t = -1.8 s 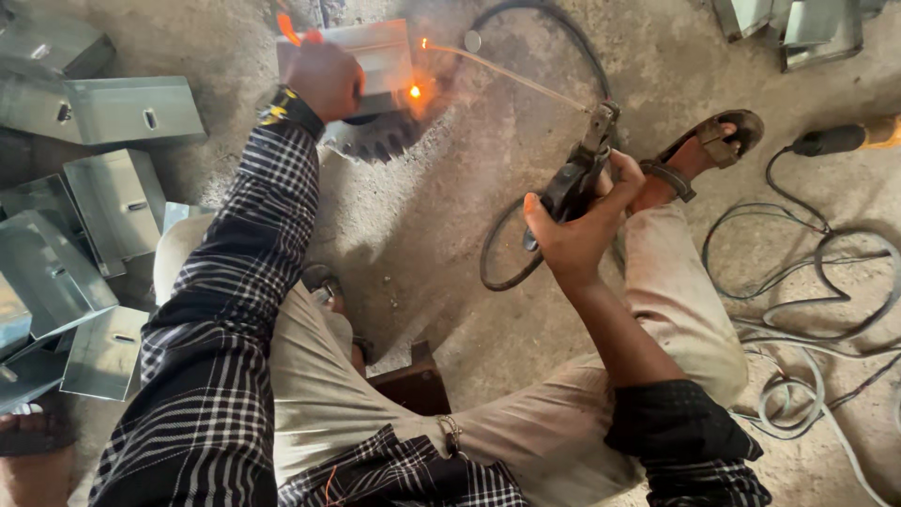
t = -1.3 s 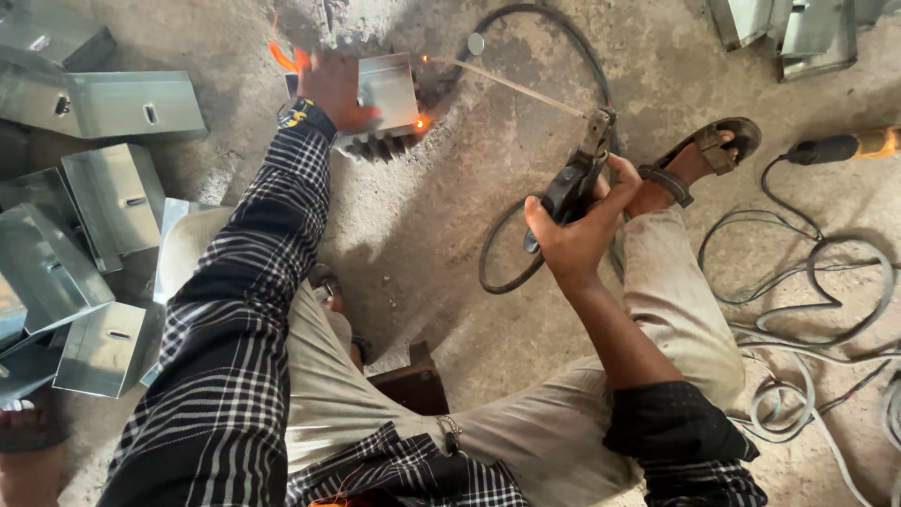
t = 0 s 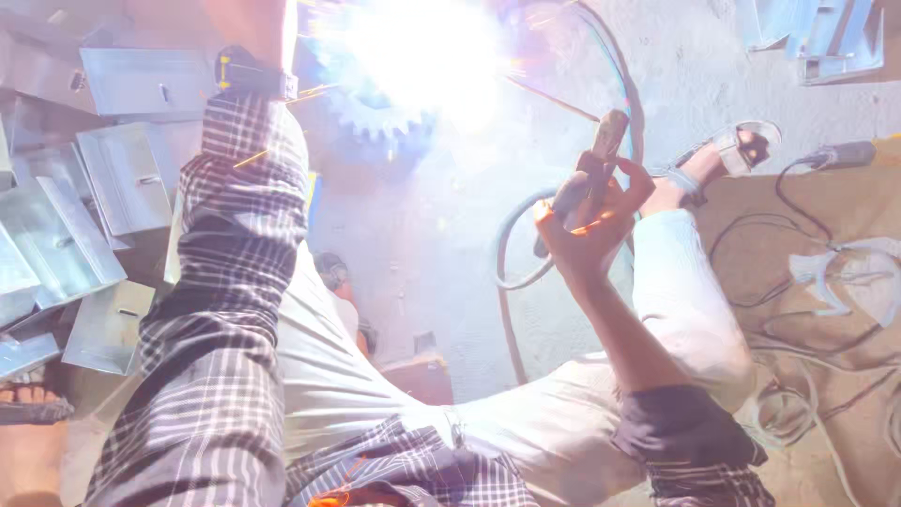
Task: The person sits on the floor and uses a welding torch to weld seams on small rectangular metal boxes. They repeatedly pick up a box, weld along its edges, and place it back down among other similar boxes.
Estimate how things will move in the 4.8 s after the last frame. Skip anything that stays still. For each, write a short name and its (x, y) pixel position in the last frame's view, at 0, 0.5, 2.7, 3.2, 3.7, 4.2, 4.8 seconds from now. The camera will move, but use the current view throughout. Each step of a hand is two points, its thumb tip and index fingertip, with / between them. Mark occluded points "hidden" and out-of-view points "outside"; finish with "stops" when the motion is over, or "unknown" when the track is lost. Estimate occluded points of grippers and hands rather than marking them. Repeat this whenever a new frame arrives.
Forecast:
black welding electrode holder: (588, 180) (583, 177) (580, 183) (704, 184) outside outside (875, 224)
small rectangular metal box: hidden hidden hidden hidden (447, 100) outside hidden
right hand: (548, 205)/(613, 166) (542, 201)/(612, 160) (541, 205)/(608, 167) (646, 189)/(751, 173) outside outside (854, 217)/outside

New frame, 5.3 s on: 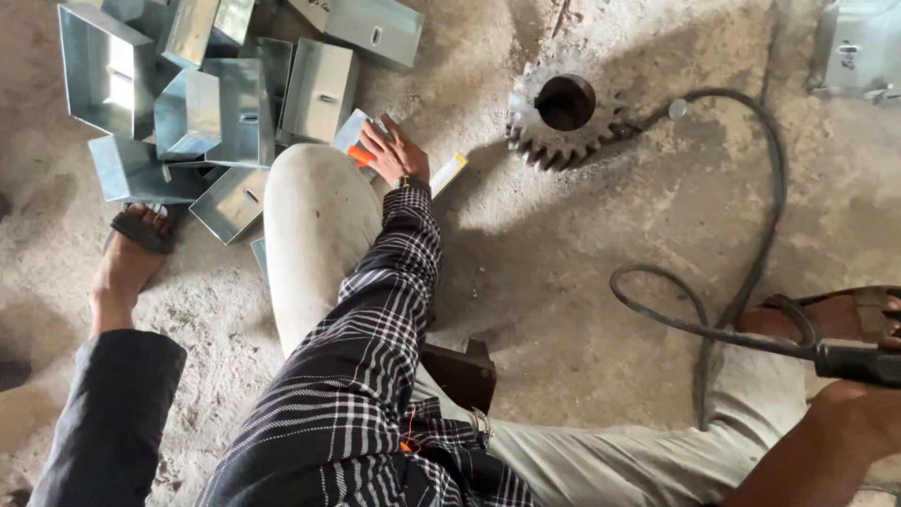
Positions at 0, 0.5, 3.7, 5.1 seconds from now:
black welding electrode holder: (866, 363) (861, 353) (751, 283) (744, 279)
small rectangular metal box: (360, 141) (404, 136) (607, 61) hidden
left hand: (400, 136)/(375, 108) (409, 86)/(403, 72) outside unknown
right hand: outside outside (684, 270)/(809, 283) (676, 272)/(783, 275)

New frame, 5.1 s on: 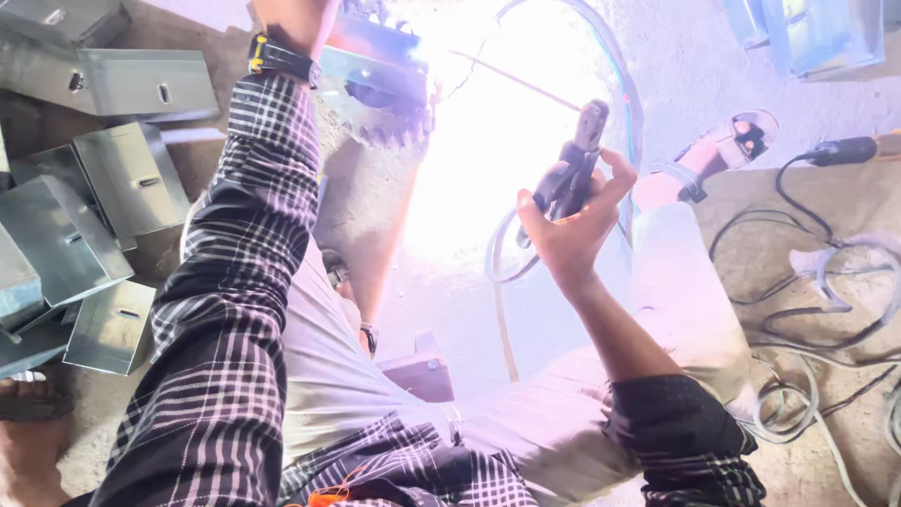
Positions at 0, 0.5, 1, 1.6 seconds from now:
right hand: (524, 192)/(598, 152) (524, 191)/(594, 151) (540, 182)/(620, 155) (537, 193)/(618, 157)

